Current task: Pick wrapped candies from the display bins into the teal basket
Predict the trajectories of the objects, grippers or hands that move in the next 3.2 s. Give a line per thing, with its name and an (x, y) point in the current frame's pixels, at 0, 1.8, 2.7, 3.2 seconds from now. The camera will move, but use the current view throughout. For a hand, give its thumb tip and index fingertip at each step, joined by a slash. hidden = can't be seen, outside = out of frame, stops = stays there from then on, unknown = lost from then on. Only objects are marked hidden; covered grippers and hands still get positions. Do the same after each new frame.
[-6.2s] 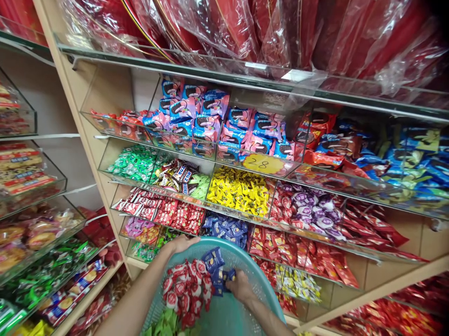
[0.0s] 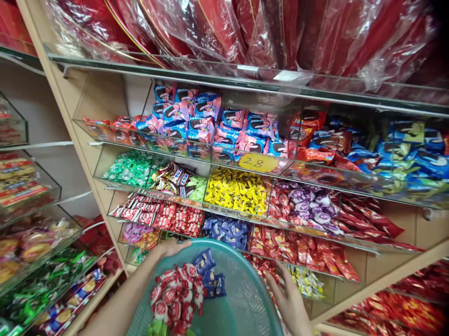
teal plastic basket: (207, 299) (205, 312) (210, 310) (216, 307)
left hand: (191, 242)/(179, 250) (198, 240)/(187, 251) (202, 238)/(190, 245) (203, 238)/(192, 244)
right hand: (267, 276)/(269, 262) (230, 266)/(230, 258) (225, 274)/(226, 271) (225, 335)/(208, 314)

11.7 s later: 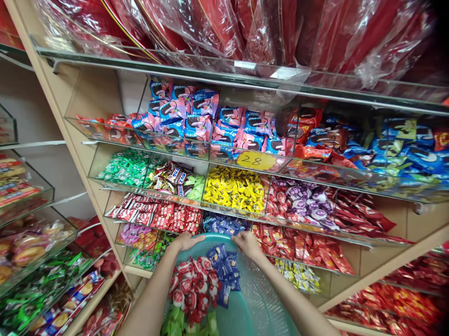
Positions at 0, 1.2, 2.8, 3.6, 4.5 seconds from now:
blue wrapped candy: hidden hidden (227, 226) (229, 228) (226, 247)
right hand: (233, 237)/(237, 246) (224, 222)/(230, 226) (227, 228)/(227, 229) (231, 224)/(231, 229) (227, 243)/(228, 247)

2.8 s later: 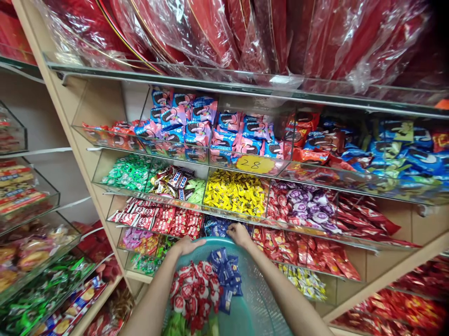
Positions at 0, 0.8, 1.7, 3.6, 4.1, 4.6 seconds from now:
blue wrapped candy: (229, 231) (230, 232) (227, 251) hidden hidden hidden
right hand: (228, 232)/(228, 234) (232, 228)/(232, 233) (228, 247)/(229, 252) (242, 232)/(242, 236) (226, 248)/(229, 259) (229, 242)/(233, 253)

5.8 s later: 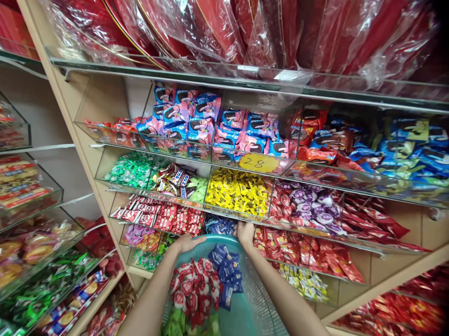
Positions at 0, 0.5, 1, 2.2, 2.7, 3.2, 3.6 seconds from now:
blue wrapped candy: (236, 230) (242, 243) (238, 253) (232, 253) hidden hidden hidden
right hand: (239, 217)/(236, 226) (241, 238)/(243, 246) (242, 253)/(246, 260) (240, 237)/(242, 243) (229, 221)/(231, 227) unknown

